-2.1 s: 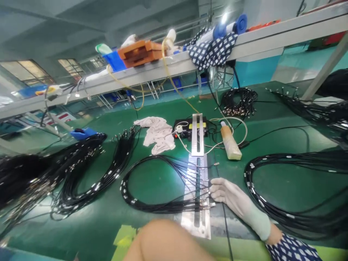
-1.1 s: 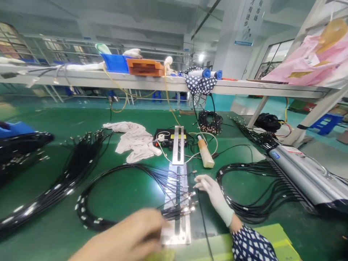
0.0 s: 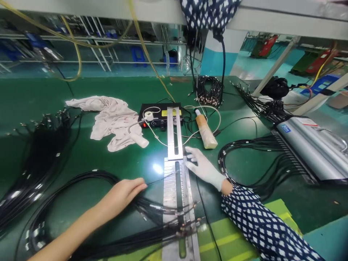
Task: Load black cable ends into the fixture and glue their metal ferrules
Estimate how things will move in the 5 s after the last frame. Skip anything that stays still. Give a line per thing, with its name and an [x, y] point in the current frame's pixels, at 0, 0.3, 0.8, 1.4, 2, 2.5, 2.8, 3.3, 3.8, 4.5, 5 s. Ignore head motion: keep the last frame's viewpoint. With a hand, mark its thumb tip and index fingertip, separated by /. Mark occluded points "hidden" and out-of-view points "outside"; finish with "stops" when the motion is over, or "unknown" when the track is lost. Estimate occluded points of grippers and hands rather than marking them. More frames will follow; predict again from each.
looped bundle of black cables with metal ferrules: [92, 175] [105, 171] [112, 170] [115, 168] [114, 167] [116, 166] [116, 166] [116, 167] [105, 170] [92, 175] [94, 173]
left hand: [147, 183]/[141, 193] [161, 182]/[163, 180] [161, 167]/[163, 167] [163, 169]/[166, 170] [162, 167]/[166, 166] [162, 168]/[169, 166] [162, 167]/[169, 166] [160, 169]/[167, 168] [156, 174]/[165, 168] [148, 187]/[150, 187] [164, 186]/[166, 186]
right hand: [188, 163]/[185, 149] [194, 166]/[190, 157] [193, 164]/[189, 158] [193, 164]/[189, 159] [193, 165]/[189, 159] [193, 165]/[189, 159] [193, 165]/[189, 159] [193, 164]/[189, 159] [188, 163]/[186, 155] [183, 190]/[178, 186] [168, 184]/[170, 183]

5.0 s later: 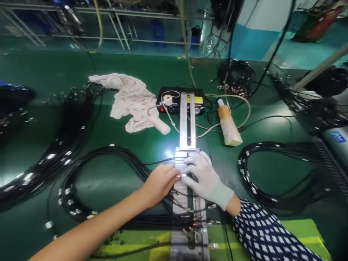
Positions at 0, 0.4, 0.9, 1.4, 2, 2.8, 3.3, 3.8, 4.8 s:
looped bundle of black cables with metal ferrules: [115, 152] [107, 151] [119, 150] [130, 148] [126, 154] [127, 151] [130, 148] [133, 147] [120, 152]
left hand: [180, 178]/[181, 177] [149, 165]/[153, 163] [171, 164]/[177, 163] [172, 162]/[181, 160] [173, 182]/[178, 176] [174, 168]/[177, 169] [172, 166]/[181, 164] [174, 167]/[180, 165] [165, 179]/[166, 180]
right hand: [184, 176]/[186, 175] [187, 170]/[187, 174] [204, 161]/[200, 155] [204, 160]/[200, 156] [205, 163]/[201, 163] [205, 164]/[202, 164] [204, 163]/[202, 164] [204, 162]/[202, 163] [206, 167]/[202, 168]

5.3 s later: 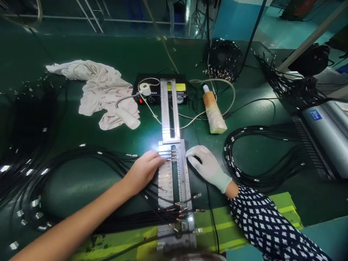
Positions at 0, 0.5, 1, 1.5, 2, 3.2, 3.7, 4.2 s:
looped bundle of black cables with metal ferrules: [92, 153] [91, 153] [91, 154] [88, 155] [84, 155] [91, 154] [90, 156] [90, 157]
left hand: [160, 163]/[167, 162] [159, 165]/[168, 163] [162, 165]/[170, 161] [162, 165]/[169, 162] [154, 170]/[166, 162] [148, 174]/[153, 172] [154, 170]/[165, 165] [155, 170]/[163, 166]

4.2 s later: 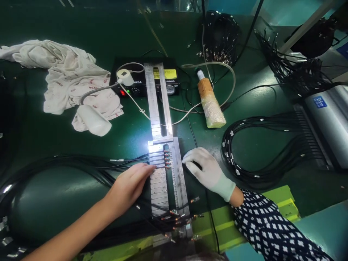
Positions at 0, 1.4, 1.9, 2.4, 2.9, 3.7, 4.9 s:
looped bundle of black cables with metal ferrules: [71, 162] [68, 152] [68, 152] [68, 152] [71, 155] hidden [68, 163]
left hand: [145, 175]/[155, 169] outside/[120, 212] unknown

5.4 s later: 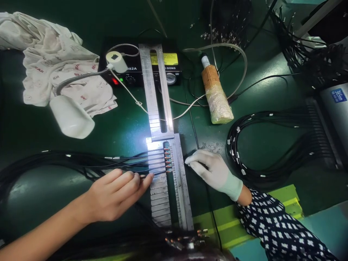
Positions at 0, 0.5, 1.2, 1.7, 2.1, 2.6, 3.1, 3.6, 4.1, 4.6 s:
looped bundle of black cables with metal ferrules: [63, 159] [61, 159] [61, 159] [62, 155] [66, 151] [68, 150] [71, 149] [67, 149] [68, 151] [69, 152]
left hand: [135, 179]/[151, 178] [137, 184]/[147, 176] [138, 181]/[150, 174] [133, 190]/[149, 174] [138, 218]/[145, 217] unknown
right hand: [191, 162]/[185, 165] [191, 162]/[186, 165] [191, 162]/[186, 165] [192, 158]/[187, 162] [192, 161]/[186, 163] [193, 162]/[188, 167] [192, 168]/[188, 174] [192, 165]/[187, 169] stops

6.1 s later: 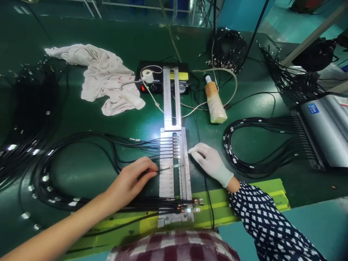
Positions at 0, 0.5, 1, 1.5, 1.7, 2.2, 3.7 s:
looped bundle of black cables with metal ferrules: [95, 136] [105, 134] [104, 134] [91, 137] [94, 136] [104, 135] [109, 133]
left hand: [154, 171]/[156, 174] [155, 163]/[167, 161] [151, 170]/[165, 162] [116, 187]/[130, 186] [116, 182]/[121, 184] [157, 175]/[164, 176] [156, 171]/[165, 164]

